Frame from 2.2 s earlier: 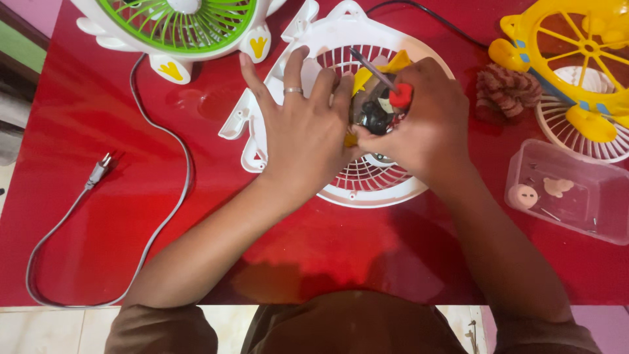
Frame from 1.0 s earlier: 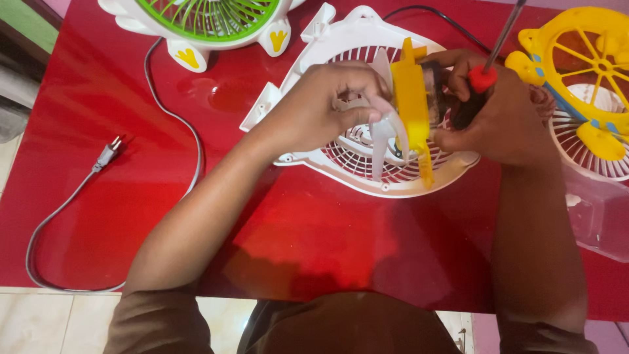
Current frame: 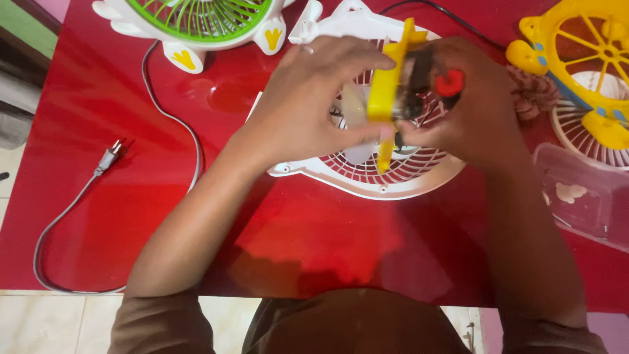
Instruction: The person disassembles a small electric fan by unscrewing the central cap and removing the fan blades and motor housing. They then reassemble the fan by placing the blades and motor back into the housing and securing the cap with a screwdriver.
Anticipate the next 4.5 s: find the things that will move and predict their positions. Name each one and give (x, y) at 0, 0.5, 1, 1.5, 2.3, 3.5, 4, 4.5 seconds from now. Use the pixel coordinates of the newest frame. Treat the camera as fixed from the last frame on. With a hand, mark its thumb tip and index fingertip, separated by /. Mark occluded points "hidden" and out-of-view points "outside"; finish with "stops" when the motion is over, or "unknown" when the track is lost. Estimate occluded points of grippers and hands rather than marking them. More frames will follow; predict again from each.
red and black screwdriver: (448, 83) (417, 101) (422, 77) (457, 55) (436, 68) (441, 73) (448, 65) (441, 62)
fan motor with yellow mount and translucent blades: (387, 95) (378, 108) (379, 108) (378, 85) (355, 77) (362, 87) (379, 88) (382, 93)
left hand: (372, 128)/(375, 71) (373, 145)/(385, 66) (366, 177)/(377, 63) (373, 132)/(348, 38) (364, 105)/(352, 51) (349, 94)/(348, 53) (377, 132)/(367, 80) (352, 149)/(397, 75)
right hand: (401, 127)/(421, 81) (379, 133)/(397, 86) (377, 120)/(409, 88) (403, 81)/(436, 84) (389, 84)/(412, 94) (413, 86)/(408, 94) (388, 107)/(423, 91) (392, 95)/(421, 75)

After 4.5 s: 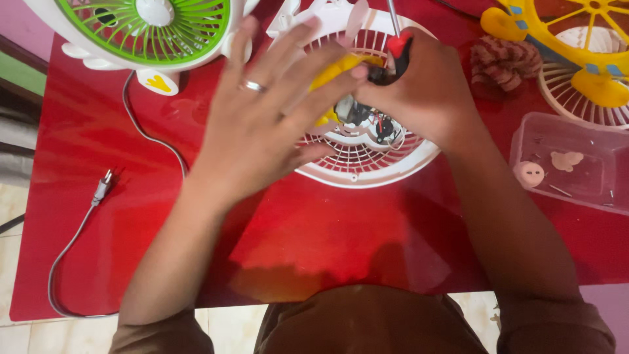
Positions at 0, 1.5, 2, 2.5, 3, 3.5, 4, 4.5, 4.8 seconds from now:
red and black screwdriver: (398, 44) (387, 49) (383, 53) (365, 67) (440, 42) (486, 145) (472, 163) (444, 179) (444, 179)
fan motor with yellow mount and translucent blades: (344, 87) (335, 99) (334, 102) (346, 96) (355, 102) (359, 103) (361, 104) (364, 108) (354, 102)
long metal screw: (560, 190) (560, 190) (560, 190) (560, 190) (560, 190) (560, 190) (560, 190) (560, 190) (544, 172)
left hand: (320, 148)/(339, 68) (325, 126)/(321, 75) (331, 131)/(327, 73) (328, 129)/(330, 77) (346, 134)/(340, 78) (351, 133)/(347, 86) (345, 134)/(347, 82) (351, 138)/(350, 84) (343, 134)/(344, 82)
right hand: (353, 87)/(382, 61) (342, 102)/(386, 73) (342, 102)/(366, 79) (331, 115)/(375, 86) (412, 61)/(445, 47) (480, 154)/(495, 166) (468, 165)/(495, 164) (594, 193)/(599, 183) (568, 193)/(569, 191)

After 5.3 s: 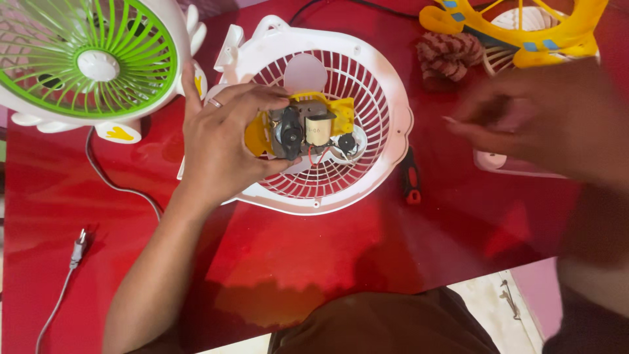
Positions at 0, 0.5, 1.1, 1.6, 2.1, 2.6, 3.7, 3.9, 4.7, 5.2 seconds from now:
long metal screw: (451, 121) (308, 117) (308, 114) (300, 113) (299, 106) (298, 102) (295, 102) (299, 99) (290, 106) (291, 109)
right hand: (473, 137)/(476, 118) (315, 119)/(308, 108) (319, 126)/(317, 114) (307, 124)/(315, 112) (306, 118)/(313, 107) (308, 105)/(315, 98) (311, 107)/(305, 104) (304, 102)/(308, 96) (302, 118)/(317, 108) (301, 115)/(324, 109)

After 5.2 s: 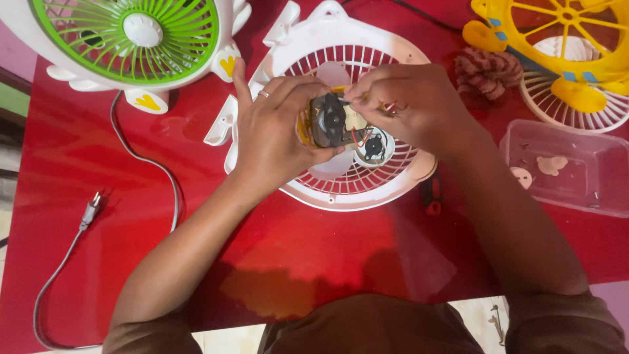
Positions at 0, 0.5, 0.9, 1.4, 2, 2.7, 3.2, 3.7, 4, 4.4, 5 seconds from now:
fan motor with yellow mount and translucent blades: (334, 118) (341, 116) (342, 124) (343, 121) (350, 120) (345, 117) (329, 122) (342, 74) (358, 74) (358, 91) (348, 99)
long metal screw: (343, 99) (370, 85) (535, 46) hidden hidden hidden (561, 197) stops
left hand: (343, 148)/(329, 91) (338, 152)/(332, 93) (336, 157)/(336, 105) (334, 154)/(339, 100) (330, 154)/(340, 105) (337, 148)/(337, 98) (322, 151)/(333, 87) (326, 141)/(269, 14) (335, 138)/(318, 24) (312, 123)/(347, 66) (318, 107)/(348, 68)
right hand: (347, 107)/(373, 104) (383, 86)/(393, 80) (538, 59)/(539, 58) (577, 99)/(581, 93) (604, 183)/(602, 165) (463, 149)/(486, 96) (325, 151)/(326, 76) (340, 118)/(356, 64) (358, 96)/(353, 51) (350, 132)/(341, 66) (376, 129)/(384, 52)

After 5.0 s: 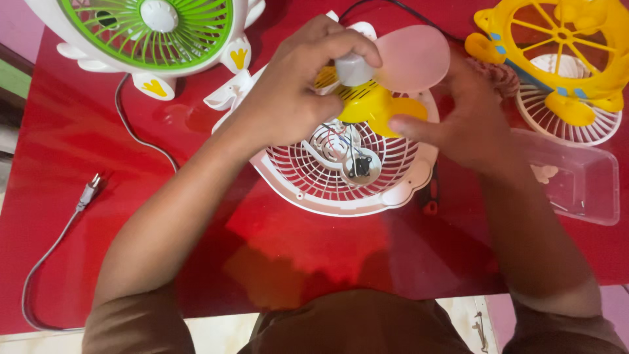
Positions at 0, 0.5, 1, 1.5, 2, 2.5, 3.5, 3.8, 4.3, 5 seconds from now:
fan motor with yellow mount and translucent blades: (364, 93) (373, 99) (368, 109) (368, 129) (360, 114) (362, 116) (351, 133) (346, 131) (355, 129) (371, 108)
left hand: (333, 100)/(367, 62) (360, 112)/(379, 73) (349, 121)/(370, 79) (348, 146)/(366, 90) (319, 109)/(307, 67) (329, 113)/(348, 80) (328, 151)/(334, 104) (323, 156)/(349, 101) (332, 144)/(350, 114) (351, 150)/(338, 69)
right hand: (389, 125)/(401, 50) (376, 118)/(374, 73) (412, 82)/(448, 16) (361, 141)/(369, 101) (387, 95)/(369, 79) (380, 124)/(371, 80) (375, 145)/(355, 109) (370, 148)/(353, 108) (379, 132)/(365, 92) (393, 90)/(376, 61)

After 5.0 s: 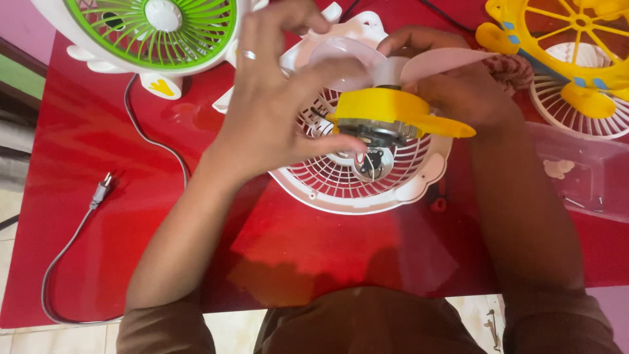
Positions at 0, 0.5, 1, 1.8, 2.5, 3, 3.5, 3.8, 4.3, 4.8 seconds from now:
fan motor with yellow mount and translucent blades: (381, 106) (375, 113) (379, 95) (373, 114) (374, 118) (383, 149) (382, 161) (378, 158) (372, 156) (372, 158)
white fan housing with grille: (350, 126) (350, 126) (350, 126) (350, 126) (346, 126) (370, 156) (374, 153) stops
left hand: (360, 151)/(348, 66) (352, 146)/(355, 93) (379, 149)/(371, 58) (362, 143)/(363, 71) (292, 116)/(277, 63) (326, 166)/(347, 60) (348, 185)/(373, 99) (342, 180)/(366, 131) (334, 168)/(357, 125) (329, 172)/(363, 117)
right hand: (404, 87)/(387, 57) (405, 100)/(381, 69) (402, 113)/(385, 80) (390, 99)/(375, 68) (390, 126)/(380, 87) (406, 143)/(379, 127) (411, 178)/(380, 145) (425, 169)/(376, 138) (418, 161)/(374, 140) (401, 157)/(363, 145)

